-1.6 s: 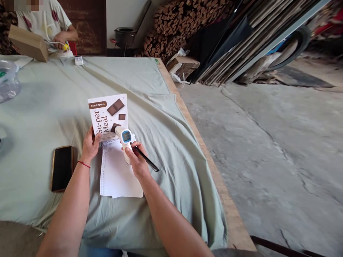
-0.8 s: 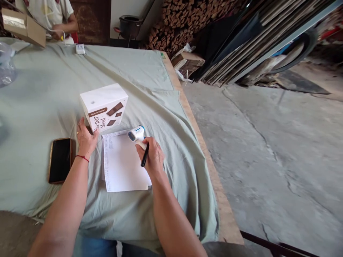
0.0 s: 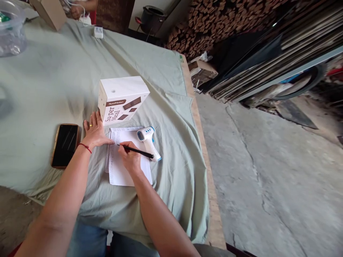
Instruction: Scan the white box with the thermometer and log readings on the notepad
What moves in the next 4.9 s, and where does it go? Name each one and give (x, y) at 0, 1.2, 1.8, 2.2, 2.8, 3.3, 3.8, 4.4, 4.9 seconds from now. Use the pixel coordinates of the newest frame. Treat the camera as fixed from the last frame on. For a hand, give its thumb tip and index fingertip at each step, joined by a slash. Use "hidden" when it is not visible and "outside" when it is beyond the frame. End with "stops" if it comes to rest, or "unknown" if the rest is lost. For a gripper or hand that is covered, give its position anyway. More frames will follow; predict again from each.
white Super Meal box: (122, 99) (122, 99) (122, 99) (122, 99) (122, 99) (125, 100) (128, 100) (129, 100) (131, 100)
white and blue infrared thermometer: (149, 141) (149, 141) (149, 141) (149, 141) (149, 141) (147, 137) (153, 125) stops
black pen: (136, 151) (136, 151) (136, 151) (136, 151) (138, 151) (149, 152) (161, 156) stops
right hand: (121, 147)/(120, 146) (121, 147)/(120, 147) (122, 147)/(121, 146) (122, 147)/(121, 147) (124, 146)/(123, 147) (144, 141)/(150, 142) (155, 135)/(154, 138) stops

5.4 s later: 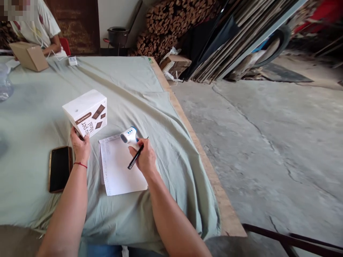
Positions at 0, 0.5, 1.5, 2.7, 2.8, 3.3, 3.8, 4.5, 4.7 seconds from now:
white Super Meal box: (86, 114) (90, 116) (90, 116) (90, 116) (90, 116) (90, 116) (85, 118) (111, 120) (111, 120)
white and blue infrared thermometer: (132, 138) (135, 147) (135, 147) (135, 147) (135, 147) (135, 147) (133, 144) (134, 133) (133, 133)
black pen: (137, 154) (136, 165) (128, 162) (129, 162) (129, 163) (129, 162) (138, 157) (156, 156) (156, 155)
left hand: (89, 135)/(76, 125) (107, 149)/(79, 130) (108, 152)/(80, 130) unknown
right hand: (129, 146)/(138, 145) (120, 156)/(118, 153) (115, 161)/(115, 162) (117, 160)/(117, 160) (117, 160)/(117, 160) (117, 160)/(117, 161) (132, 149)/(136, 149) (138, 141)/(141, 143) (137, 142)/(141, 143)

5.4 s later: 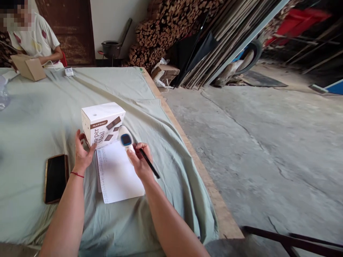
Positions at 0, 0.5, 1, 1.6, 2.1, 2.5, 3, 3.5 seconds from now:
white Super Meal box: (103, 125) (92, 125) stops
white and blue infrared thermometer: (126, 141) (133, 153) stops
black pen: (149, 162) (136, 169) (126, 167) stops
left hand: (96, 143)/(79, 129) (104, 160)/(81, 137) (105, 165)/(82, 139) stops
right hand: (128, 150)/(135, 150) (121, 159)/(117, 155) (112, 167)/(112, 168) (112, 168)/(112, 168) (112, 167)/(113, 167) stops

